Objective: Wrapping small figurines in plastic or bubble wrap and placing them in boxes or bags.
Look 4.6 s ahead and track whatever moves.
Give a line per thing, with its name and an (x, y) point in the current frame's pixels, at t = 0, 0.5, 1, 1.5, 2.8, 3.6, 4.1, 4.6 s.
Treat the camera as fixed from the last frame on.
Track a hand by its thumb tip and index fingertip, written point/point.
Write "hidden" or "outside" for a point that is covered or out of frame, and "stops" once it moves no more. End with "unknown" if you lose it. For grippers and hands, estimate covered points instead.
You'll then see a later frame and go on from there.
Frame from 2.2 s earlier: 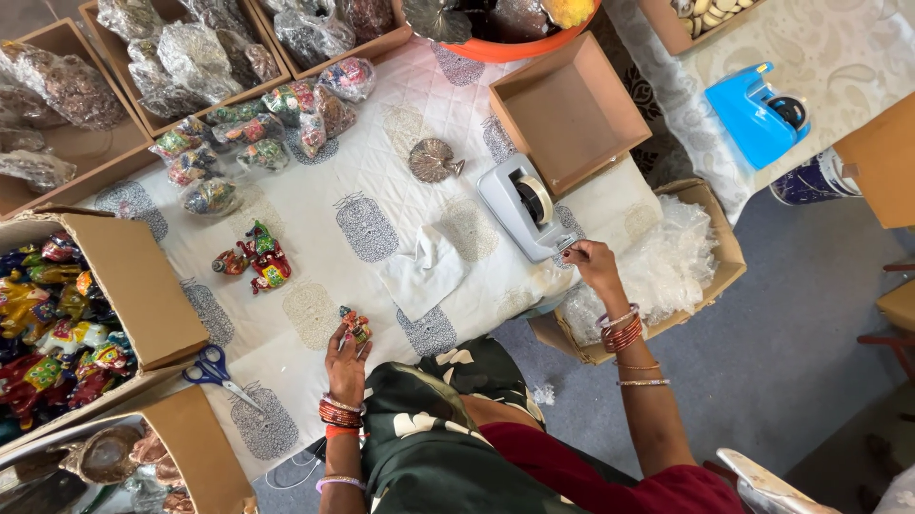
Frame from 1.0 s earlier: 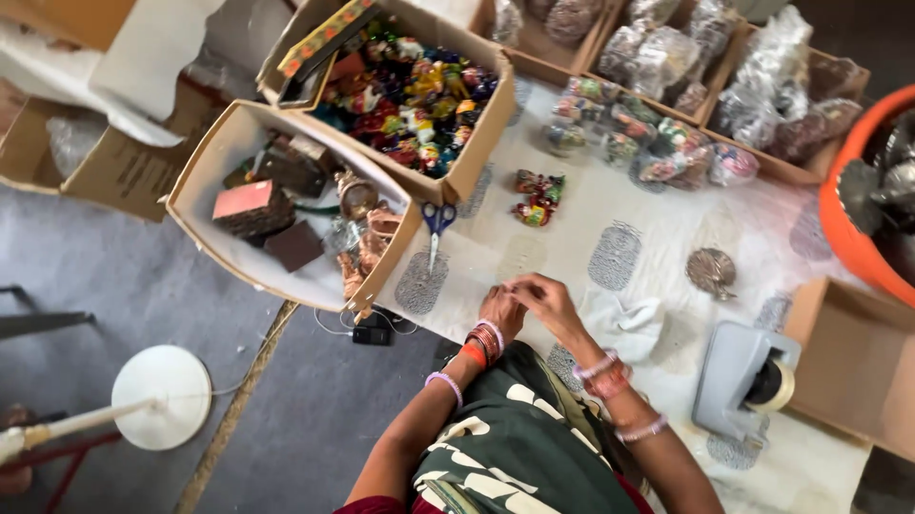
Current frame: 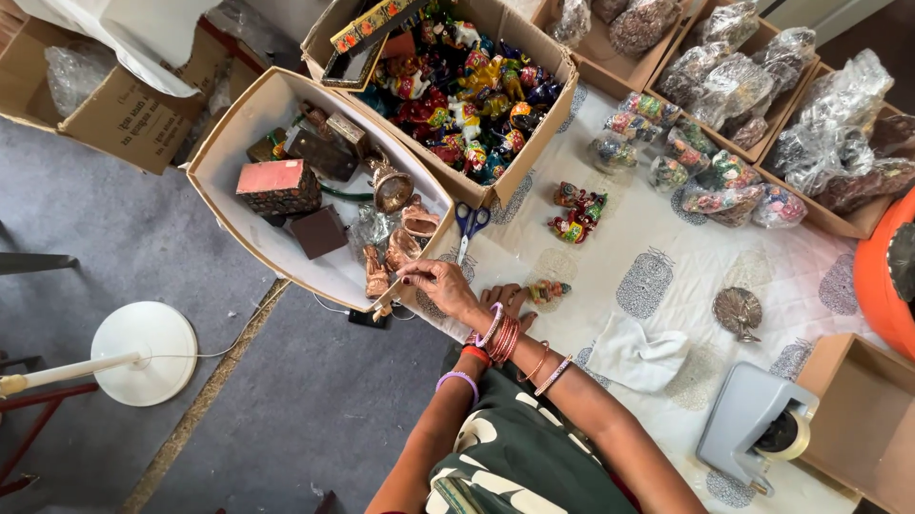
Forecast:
small painted figurine with red body and teal head: (548, 291) (548, 291) (548, 291) (548, 291) (548, 291) (548, 291) (567, 304) (588, 311)
white wiping cloth: (639, 356) (639, 356) (639, 356) (639, 356) (639, 356) (639, 356) (646, 355) (624, 326)
left hand: (533, 317)/(525, 289) (532, 316)/(526, 291) (532, 316)/(526, 291) (533, 315)/(528, 290) (534, 316)/(528, 291) (538, 317)/(536, 297) (567, 319)/(571, 300) (589, 299)/(609, 303)
right hand: (405, 278)/(399, 271) (405, 285)/(394, 275) (411, 290)/(402, 262) (408, 284)/(403, 261) (397, 275)/(412, 253) (590, 356)/(612, 320) (635, 361)/(654, 342) (613, 351)/(629, 327)

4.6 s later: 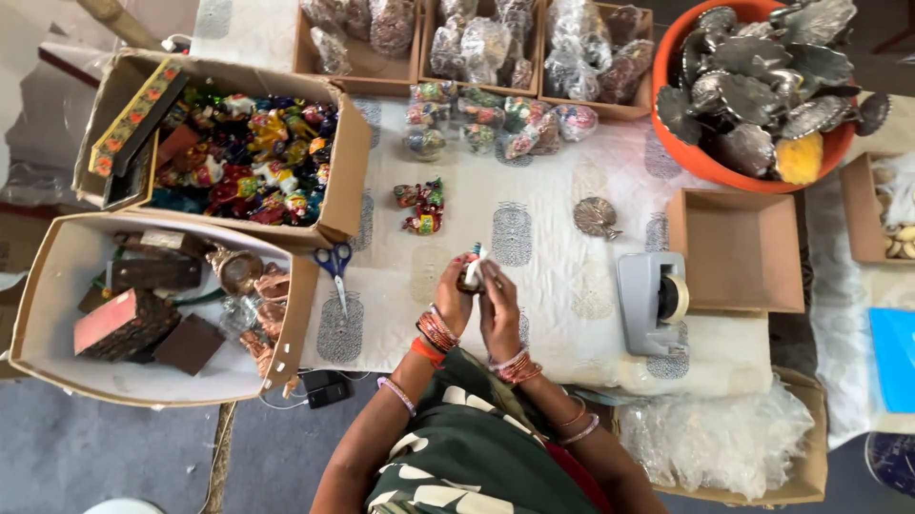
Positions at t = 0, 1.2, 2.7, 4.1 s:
small painted figurine with red body and teal head: (470, 273) (495, 262) (495, 251) (475, 245)
white wiping cloth: (478, 267) (517, 234) (514, 266) (505, 267)
left hand: (455, 263)/(474, 256) (498, 264)/(501, 239) (488, 268)/(483, 238) (483, 264)/(485, 246)
right hand: (484, 293)/(482, 265) (522, 259)/(515, 230) (516, 275)/(516, 261) (502, 278)/(497, 266)

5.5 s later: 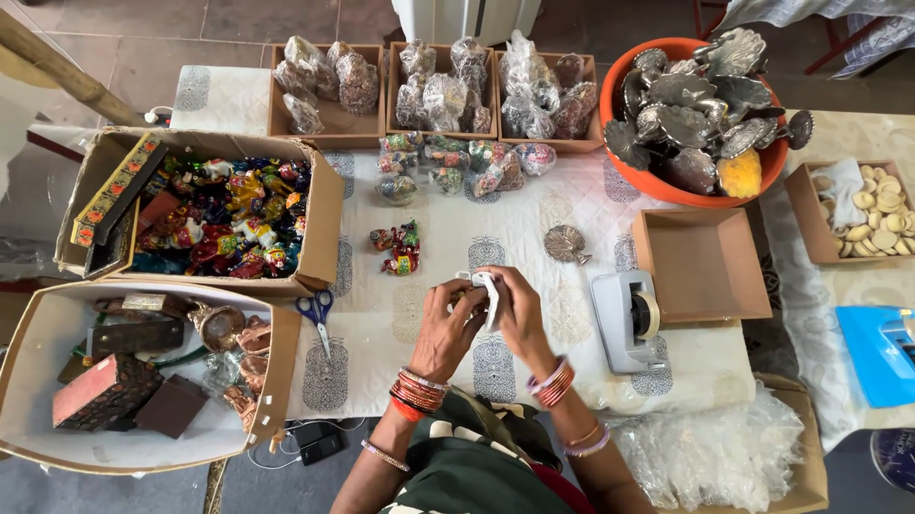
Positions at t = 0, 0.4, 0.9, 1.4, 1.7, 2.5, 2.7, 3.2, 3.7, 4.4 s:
small painted figurine with red body and teal head: (469, 297) (480, 298) (470, 287) (458, 289) (458, 284) (450, 281) (459, 284) stops
left hand: (482, 318)/(481, 289) (479, 313)/(480, 295) (464, 299)/(465, 282) (456, 299)/(451, 278) (452, 296)/(451, 278) (452, 295)/(444, 277) (463, 298)/(459, 279) (459, 298)/(456, 275) (451, 295)/(453, 269) (449, 294)/(454, 278)
right hand: (493, 281)/(478, 272) (503, 291)/(496, 271) (486, 305)/(482, 281) (491, 303)/(484, 283) (485, 312)/(475, 297) (479, 312)/(467, 304) (492, 298)/(483, 284) (487, 306)/(476, 295) (488, 312)/(471, 300) (486, 308)/(481, 292)

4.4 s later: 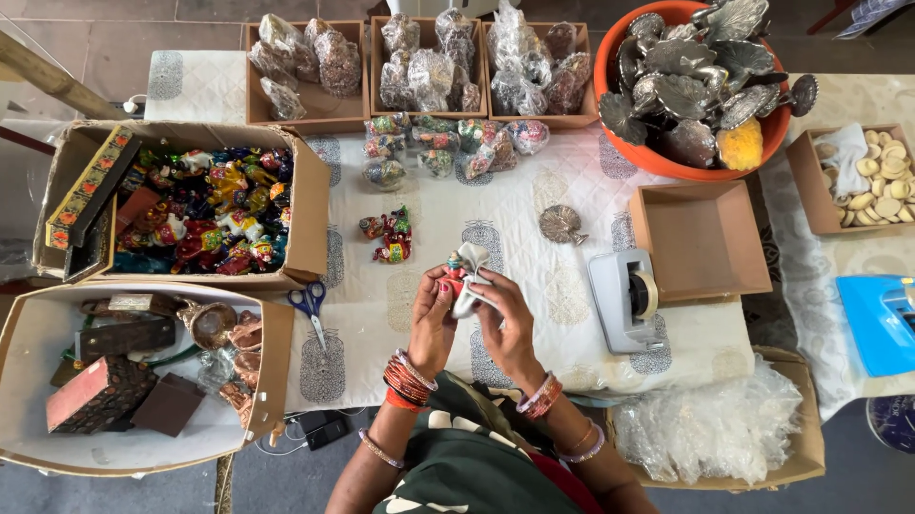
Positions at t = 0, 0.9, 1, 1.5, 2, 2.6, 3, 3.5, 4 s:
small painted figurine with red body and teal head: (452, 278) (468, 290) (467, 288) (469, 290) (476, 298) (475, 296) (471, 294) (470, 289) (462, 280)
white wiping cloth: (470, 280) (476, 271) (475, 271) (475, 270) (487, 293) (485, 278) (486, 285) (484, 283) (475, 288)
left hand: (444, 285)/(449, 268) (457, 290)/(464, 274) (457, 289)/(464, 273) (458, 292)/(466, 273) (463, 297)/(475, 282) (487, 322)/(479, 284) (480, 312)/(470, 282) (477, 309)/(470, 272) (467, 303)/(465, 274)
right hand: (482, 298)/(476, 282) (487, 292)/(483, 274) (486, 294)/(482, 274) (494, 302)/(485, 277) (490, 296)/(485, 278) (491, 290)/(491, 268) (495, 288)/(488, 272) (501, 296)/(490, 274) (496, 298)/(486, 283)

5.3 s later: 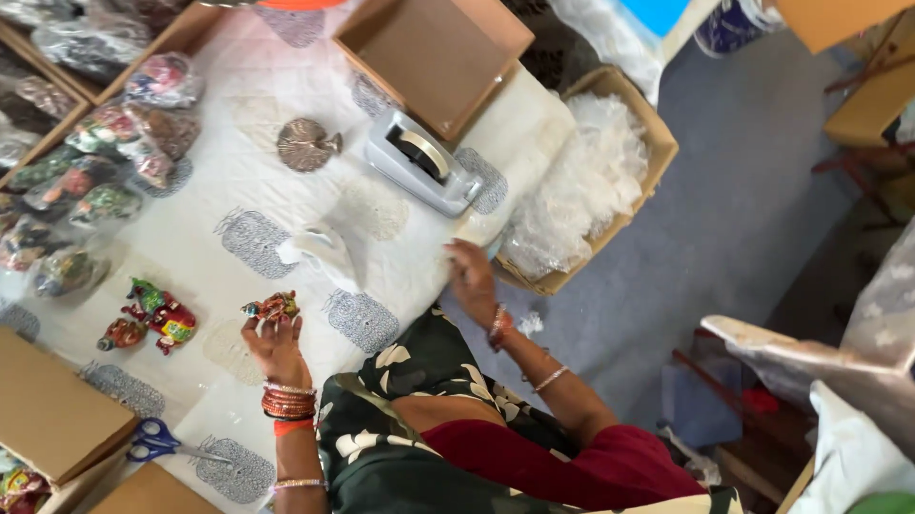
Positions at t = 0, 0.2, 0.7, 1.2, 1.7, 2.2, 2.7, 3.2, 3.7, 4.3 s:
small painted figurine with red body and teal head: (273, 307) (296, 297) (272, 266) stops
small bubble wrap scrap: hidden hidden hidden hidden hidden hidden (678, 115) (614, 121) hidden hidden
left hand: (284, 319)/(264, 308) (264, 315)/(272, 307) (307, 315)/(281, 301) (301, 325)/(282, 306) (316, 334)/(298, 322) (319, 335)/(306, 324) (291, 322)/(277, 314) (259, 353)/(243, 343) (265, 347)/(254, 336) (298, 302)/(289, 290)
right hand: (452, 259)/(449, 245) (531, 255)/(534, 241) (553, 272)/(557, 265) (613, 242)/(611, 236) (625, 125)/(629, 117) (630, 141)/(635, 143) (720, 112)/(720, 113) (640, 144)/(639, 146) (507, 255)/(508, 252) (626, 178)/(627, 179)

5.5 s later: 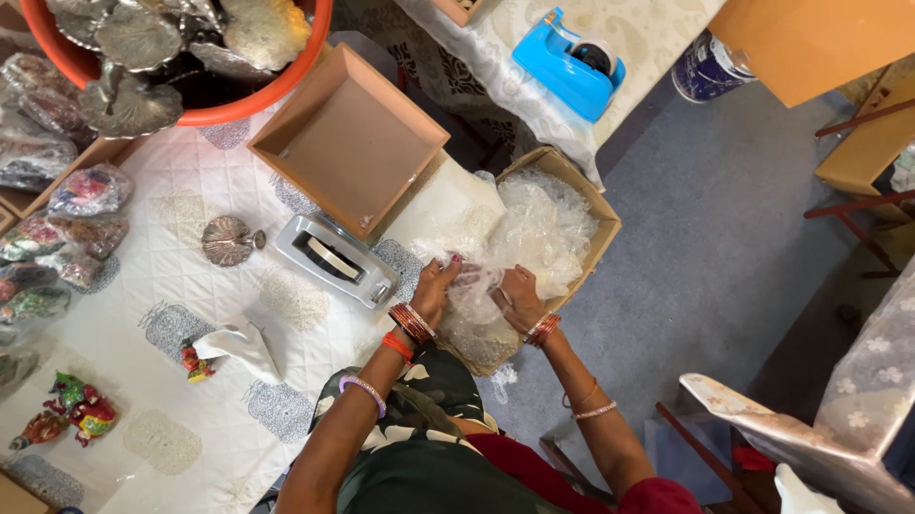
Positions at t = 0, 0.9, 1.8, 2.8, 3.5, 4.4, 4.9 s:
clear plastic wrap piece: hidden hidden hidden (561, 194) (603, 215) (377, 290) (289, 386)
left hand: (456, 263)/(463, 262) (470, 301)/(466, 282) (474, 329)/(447, 279) (486, 315)/(483, 276) (484, 335)/(497, 299) (339, 302)/(329, 303) (234, 439)/(194, 436)
right hand: (488, 294)/(487, 274) (562, 236)/(569, 256) (491, 296)/(499, 274) (565, 202)/(582, 197) (638, 221)/(629, 212) (432, 253)/(441, 231) (362, 355)/(344, 337)

